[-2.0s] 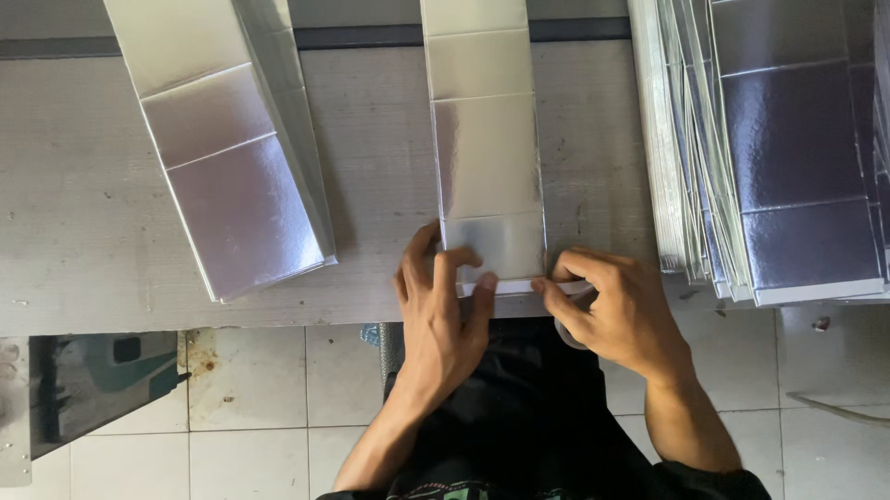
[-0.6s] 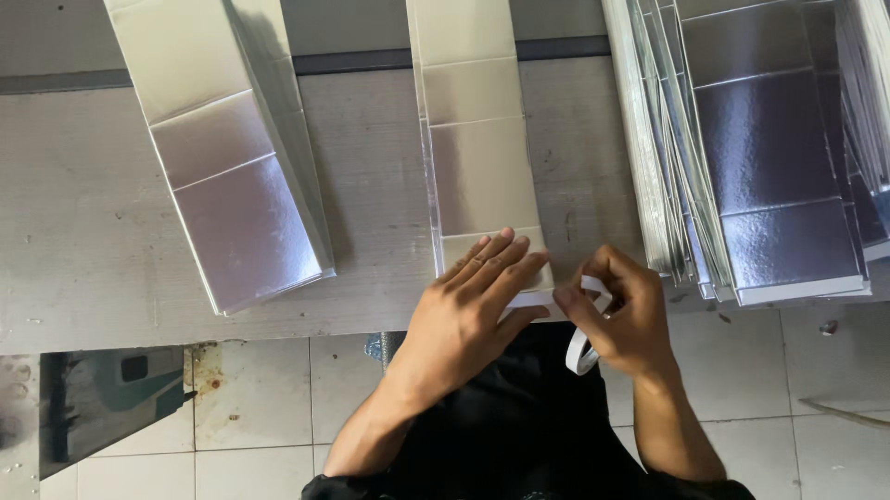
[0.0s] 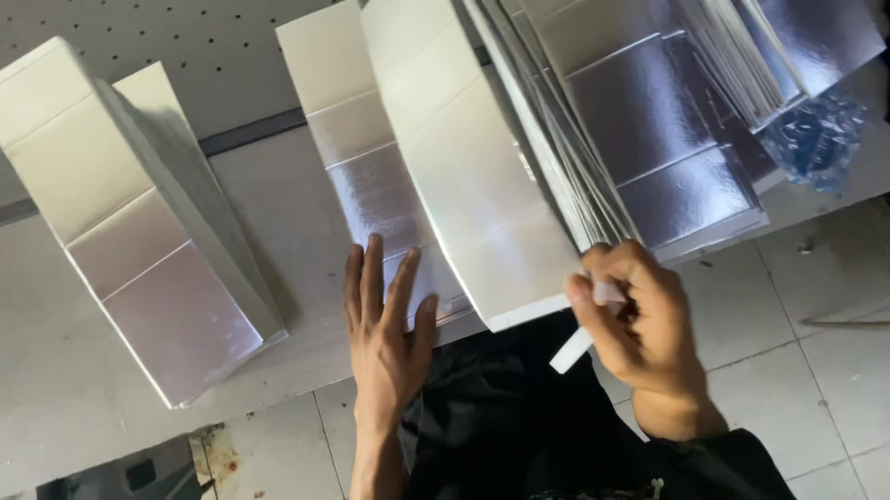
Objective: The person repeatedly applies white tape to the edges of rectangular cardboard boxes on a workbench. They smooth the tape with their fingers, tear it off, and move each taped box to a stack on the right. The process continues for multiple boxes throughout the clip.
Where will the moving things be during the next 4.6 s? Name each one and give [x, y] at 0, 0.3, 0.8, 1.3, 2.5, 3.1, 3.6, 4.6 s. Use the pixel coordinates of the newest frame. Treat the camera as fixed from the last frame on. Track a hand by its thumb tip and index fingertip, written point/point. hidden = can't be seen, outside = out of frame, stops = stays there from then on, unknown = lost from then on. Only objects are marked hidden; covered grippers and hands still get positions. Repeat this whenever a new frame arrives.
white tape roll: [578, 342] [732, 295] [741, 289] [508, 345] [437, 357] [489, 309] [501, 324] [509, 326]
flat silver cardboard box: [466, 146] [644, 91] [642, 94] [642, 107] stops
left hand: [428, 299]/[413, 254] [431, 301]/[415, 258] [437, 302]/[416, 257] [419, 334]/[416, 271] [382, 337]/[384, 303] [381, 337]/[381, 307] [392, 335]/[390, 304] [447, 296]/[453, 256]
right hand: [572, 289]/[601, 311] [744, 224]/[784, 240] [707, 203]/[778, 211] [489, 334]/[486, 313] [404, 323]/[422, 332] [461, 310]/[478, 293] [461, 300]/[491, 303] [476, 282]/[491, 304]

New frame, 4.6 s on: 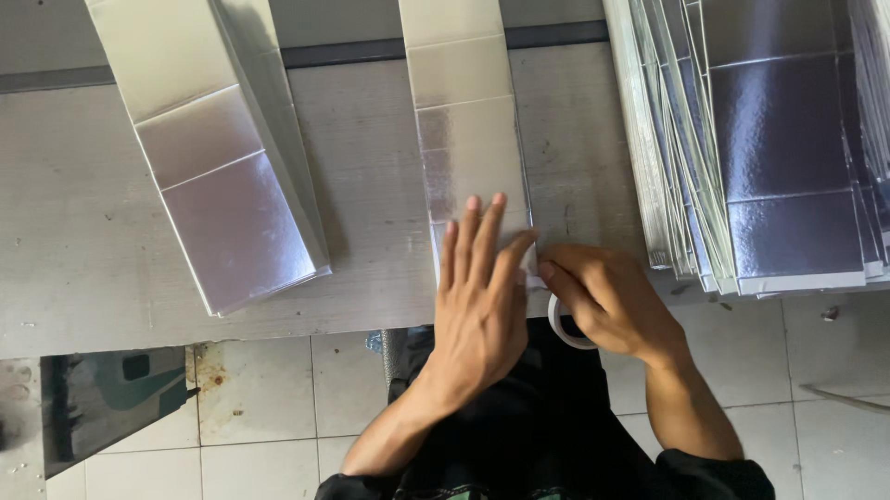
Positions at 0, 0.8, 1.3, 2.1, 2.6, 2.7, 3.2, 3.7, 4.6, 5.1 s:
white tape roll: [567, 319] [595, 351] [582, 329] [570, 328] [585, 343] [617, 354] [828, 350] [835, 394] [488, 331] [472, 326]
flat silver cardboard box: [470, 132] [470, 132] [470, 132] [483, 140] [513, 149] [513, 152] [796, 149] [771, 149] stops
left hand: [517, 273]/[535, 234] [543, 278]/[529, 214] [535, 302]/[534, 256] [499, 306]/[490, 249] [491, 301]/[475, 241] [504, 296]/[478, 234] [506, 299]/[489, 240] [500, 296]/[483, 241] [471, 303]/[449, 259] [431, 312]/[447, 272]
right hand: [545, 266]/[553, 292] [596, 372]/[599, 351] [555, 279]/[584, 291] [547, 275]/[587, 259] [600, 292]/[639, 293] [647, 315]/[677, 333] outside [874, 359]/outside [475, 302]/[487, 317] [457, 293]/[469, 307]

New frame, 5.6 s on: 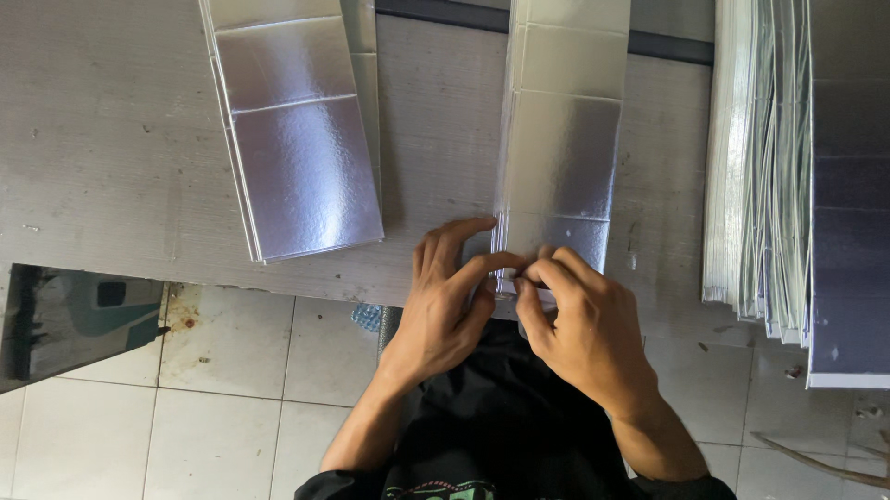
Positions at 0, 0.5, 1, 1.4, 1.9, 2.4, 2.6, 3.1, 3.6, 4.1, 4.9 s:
white tape roll: [534, 319] [588, 323] [644, 327] [654, 318] [645, 320] [650, 320] [637, 337] [650, 357] [649, 365] [659, 351] outside
flat silver cardboard box: [566, 135] [566, 135] [566, 135] [566, 135] [566, 135] [566, 135] [566, 135] [566, 135] [566, 135] [598, 135] outside
left hand: [485, 288]/[521, 261] [503, 284]/[519, 257] [508, 284]/[526, 261] [512, 282]/[532, 260] [561, 287]/[529, 259] [521, 271]/[533, 245] [605, 274]/[613, 217] [619, 275]/[613, 207] [585, 302]/[614, 248] [634, 359]/[635, 289] [554, 293]/[554, 259]
right hand: [521, 284]/[528, 294] [517, 279]/[531, 277] [613, 295]/[637, 298] [600, 285]/[660, 311] [596, 283]/[651, 310] [601, 286]/[649, 309] [632, 283]/[634, 305] [620, 334]/[649, 360] [620, 330]/[651, 335] [676, 317]/[704, 337] outside

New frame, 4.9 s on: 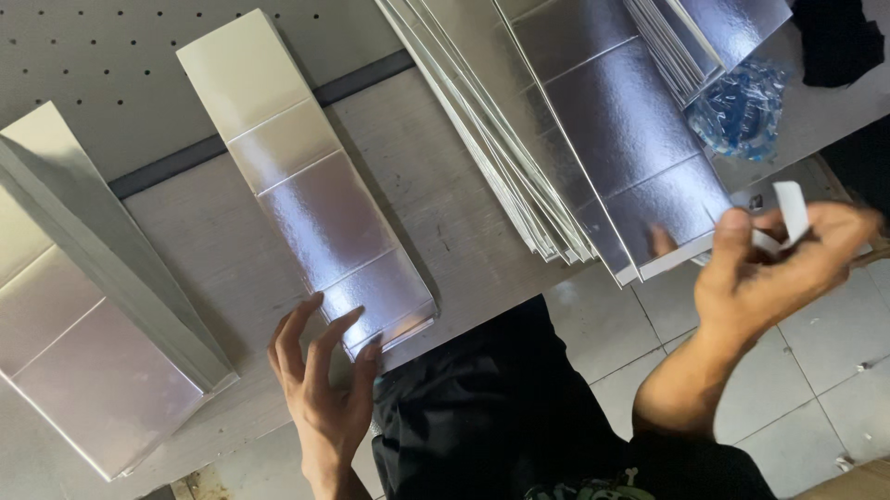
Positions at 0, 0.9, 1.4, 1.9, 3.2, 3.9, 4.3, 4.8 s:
white tape roll: [751, 243] [681, 252] [426, 348] [402, 357] hidden [467, 325] [468, 324] [479, 332]
flat silver cardboard box: [612, 118] [590, 80] stops
left hand: [376, 341]/[356, 314] [355, 342]/[343, 319] [319, 361]/[332, 342] [322, 360]/[329, 342] [341, 356]/[334, 338] [344, 351]/[338, 337] [348, 352]/[339, 339] [354, 342]/[344, 336]
right hand: [737, 216]/[784, 222] [767, 284]/[764, 273] [382, 342]/[398, 350] [359, 348]/[380, 349] [389, 343]/[406, 305] [420, 307]/[452, 303] [418, 305]/[456, 304] [423, 306]/[457, 310]

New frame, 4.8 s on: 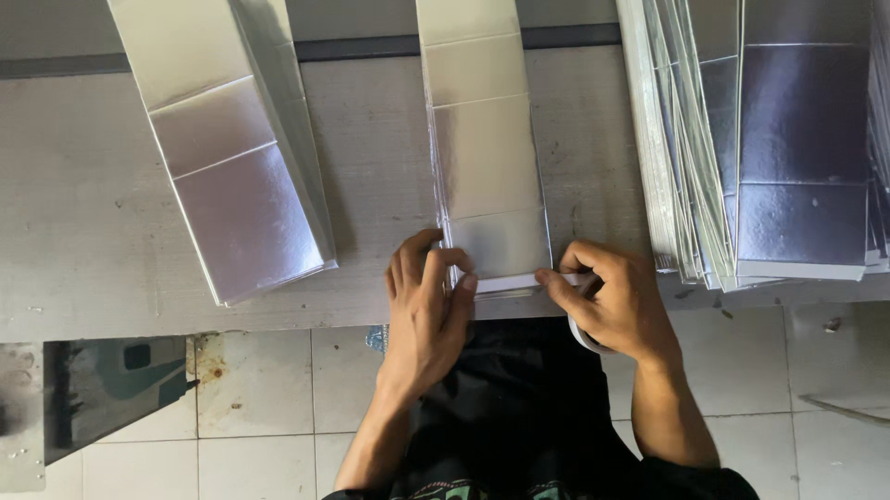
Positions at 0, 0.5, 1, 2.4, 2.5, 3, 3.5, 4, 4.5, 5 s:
white tape roll: [585, 322] [584, 324] [571, 323] [795, 386] [827, 371] [824, 321] [788, 314] [671, 398] [500, 337] [507, 333]
flat silver cardboard box: [484, 132] [484, 132] [484, 132] [781, 121] [808, 119] [796, 95] stops
left hand: [473, 280]/[466, 272] [541, 267]/[557, 214] [544, 272]/[547, 211] [507, 280]/[505, 239] [506, 279]/[498, 240] [508, 280]/[499, 237] [510, 286]/[493, 241] [452, 277]/[465, 247] [420, 289]/[442, 260] [428, 285]/[452, 263]
right hand: [540, 276]/[570, 293] [561, 254]/[565, 299] [549, 332]/[562, 316] [869, 338]/outside outside [875, 230]/outside [774, 266]/[851, 289] [680, 441]/[664, 321] [493, 312]/[504, 327] [475, 282]/[483, 295]

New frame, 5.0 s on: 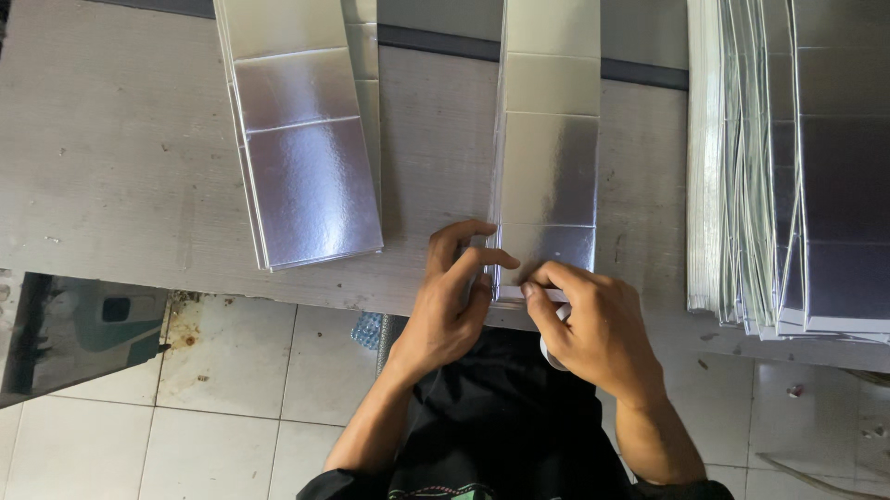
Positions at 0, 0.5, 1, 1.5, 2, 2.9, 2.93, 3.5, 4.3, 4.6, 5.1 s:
white tape roll: [553, 342] [556, 322] [555, 321] [587, 325] [618, 329] [615, 338] [615, 338] [623, 349] [650, 367] [662, 375] [644, 383]
left hand: [480, 282]/[514, 264] [482, 286]/[516, 267] [497, 292]/[524, 267] [499, 296]/[529, 263] [500, 294]/[532, 269] [564, 300]/[541, 239] [566, 297]/[543, 239] [509, 277]/[527, 238] [587, 285]/[606, 229] [600, 309]/[612, 250] [585, 309]/[594, 272]
right hand: [529, 287]/[533, 300] [524, 290]/[531, 303] [521, 286]/[531, 300] [538, 300]/[567, 284] [594, 299]/[609, 302] [588, 295]/[611, 308] [587, 295]/[611, 309] [597, 298]/[607, 318] [596, 321]/[602, 336] [721, 405]/[669, 379] [644, 345]/[653, 363]

